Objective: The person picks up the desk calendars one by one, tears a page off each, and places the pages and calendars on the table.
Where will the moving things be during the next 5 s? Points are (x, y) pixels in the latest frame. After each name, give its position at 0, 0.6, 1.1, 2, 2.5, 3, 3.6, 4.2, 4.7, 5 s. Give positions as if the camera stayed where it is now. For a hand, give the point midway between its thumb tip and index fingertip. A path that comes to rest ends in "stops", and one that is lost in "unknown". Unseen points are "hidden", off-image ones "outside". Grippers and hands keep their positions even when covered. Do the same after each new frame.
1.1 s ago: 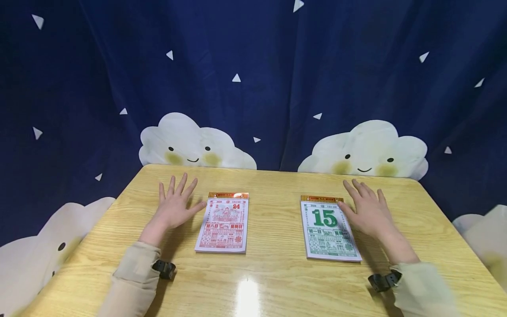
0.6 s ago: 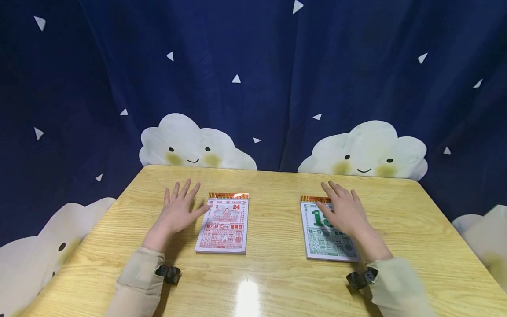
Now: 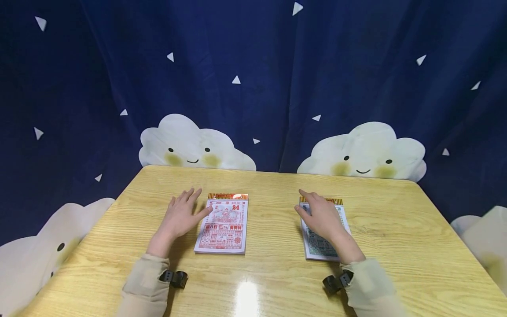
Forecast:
tear-off calendar with orange binding: (223, 224) (223, 224) (223, 224) (223, 224) (226, 222) (230, 214) (243, 205) (262, 193) (273, 185) (273, 187)
red calendar page numbered 24: (223, 226) (223, 226) (223, 226) (223, 226) (226, 224) (230, 217) (243, 208) (262, 196) (273, 190) (273, 190)
left hand: (208, 197) (208, 204) (208, 211) (210, 218) (213, 213) (211, 207) (222, 200) (239, 188) (248, 182) (248, 181)
right hand: (300, 199) (276, 208) (259, 217) (245, 225) (248, 224) (252, 215) (267, 201) (286, 192) (299, 185) (300, 186)

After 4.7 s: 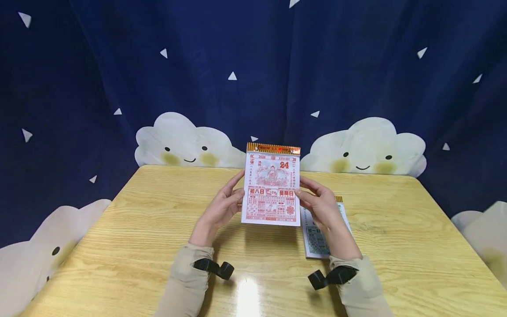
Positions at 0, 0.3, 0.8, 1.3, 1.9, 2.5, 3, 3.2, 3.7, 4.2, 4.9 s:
red calendar page numbered 24: (272, 188) (272, 189) (273, 190) (272, 185) (273, 184) (273, 184) (275, 175) (279, 175) (289, 170) (296, 163) (301, 158)
right hand: (298, 183) (299, 184) (299, 182) (279, 202) (270, 217) (280, 202) (295, 188) (299, 183) (313, 169) (319, 155) (322, 142)

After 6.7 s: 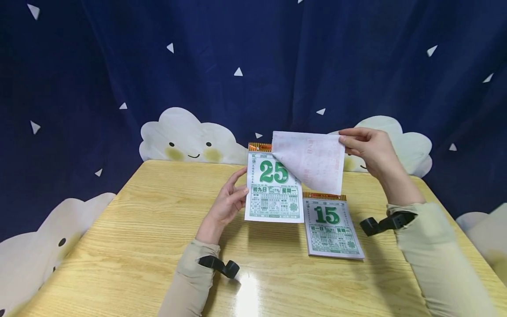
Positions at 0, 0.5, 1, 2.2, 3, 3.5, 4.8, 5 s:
tear-off calendar with orange binding: (274, 183) (271, 182) (265, 183) (245, 188) (228, 197) (222, 203) (218, 211) (218, 211)
red calendar page numbered 24: (311, 160) (321, 152) (327, 147) (322, 158) (298, 172) (294, 174) (266, 205) (269, 206)
left hand: (250, 178) (247, 178) (242, 180) (223, 183) (207, 192) (203, 196) (199, 205) (199, 205)
right hand: (343, 136) (358, 133) (366, 131) (355, 141) (323, 154) (314, 157) (266, 221) (264, 225)

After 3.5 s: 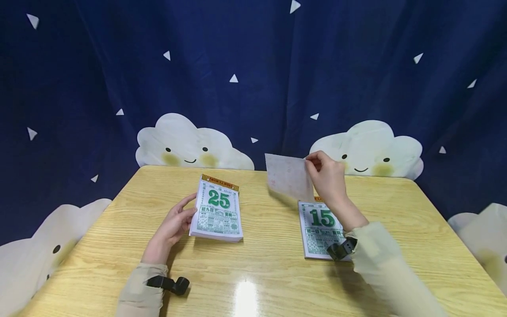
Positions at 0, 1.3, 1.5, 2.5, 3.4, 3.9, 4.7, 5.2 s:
tear-off calendar with orange binding: (218, 207) (215, 215) (215, 215) (213, 217) (207, 218) stops
red calendar page numbered 24: (289, 177) (261, 208) (264, 210) (272, 217) (256, 218) (251, 221) stops
left hand: (199, 200) (196, 209) (196, 210) (194, 211) (187, 214) (191, 206) (243, 202) (273, 211)
right hand: (309, 160) (262, 224) (260, 229) (256, 242) (239, 241) (253, 228) (291, 212) (318, 208)

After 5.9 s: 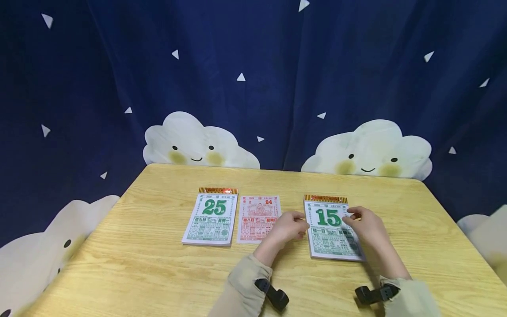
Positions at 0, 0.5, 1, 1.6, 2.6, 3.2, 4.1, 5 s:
tear-off calendar with orange binding: (331, 227) (331, 227) (330, 227) (331, 219) (310, 207) (295, 193) (285, 189) (284, 191)
green calendar page numbered 15: (332, 230) (332, 230) (331, 229) (331, 221) (310, 210) (295, 197) (285, 193) (284, 193)
left hand: (308, 222) (313, 223) (310, 220) (308, 215) (286, 199) (269, 191) (259, 189) (259, 190)
right hand: (348, 215) (353, 223) (355, 222) (355, 213) (335, 202) (319, 191) (312, 184) (283, 225)

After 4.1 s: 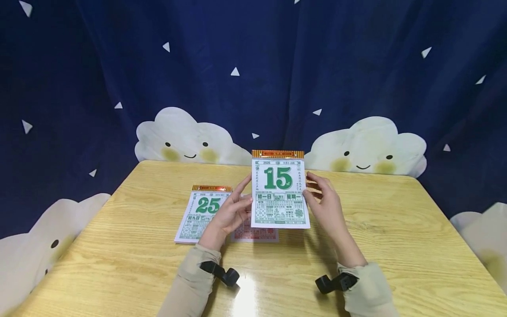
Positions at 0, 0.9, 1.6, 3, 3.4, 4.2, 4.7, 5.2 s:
tear-off calendar with orange binding: (279, 188) (278, 190) (277, 191) (274, 193) (275, 192) (271, 190) (268, 187) (267, 187)
green calendar page numbered 15: (279, 192) (278, 192) (277, 192) (295, 173) (300, 170) (306, 164) (324, 152) (345, 151)
right hand: (307, 182) (277, 224) (279, 220) (316, 169) (324, 163) (336, 159) (352, 154) (378, 152)

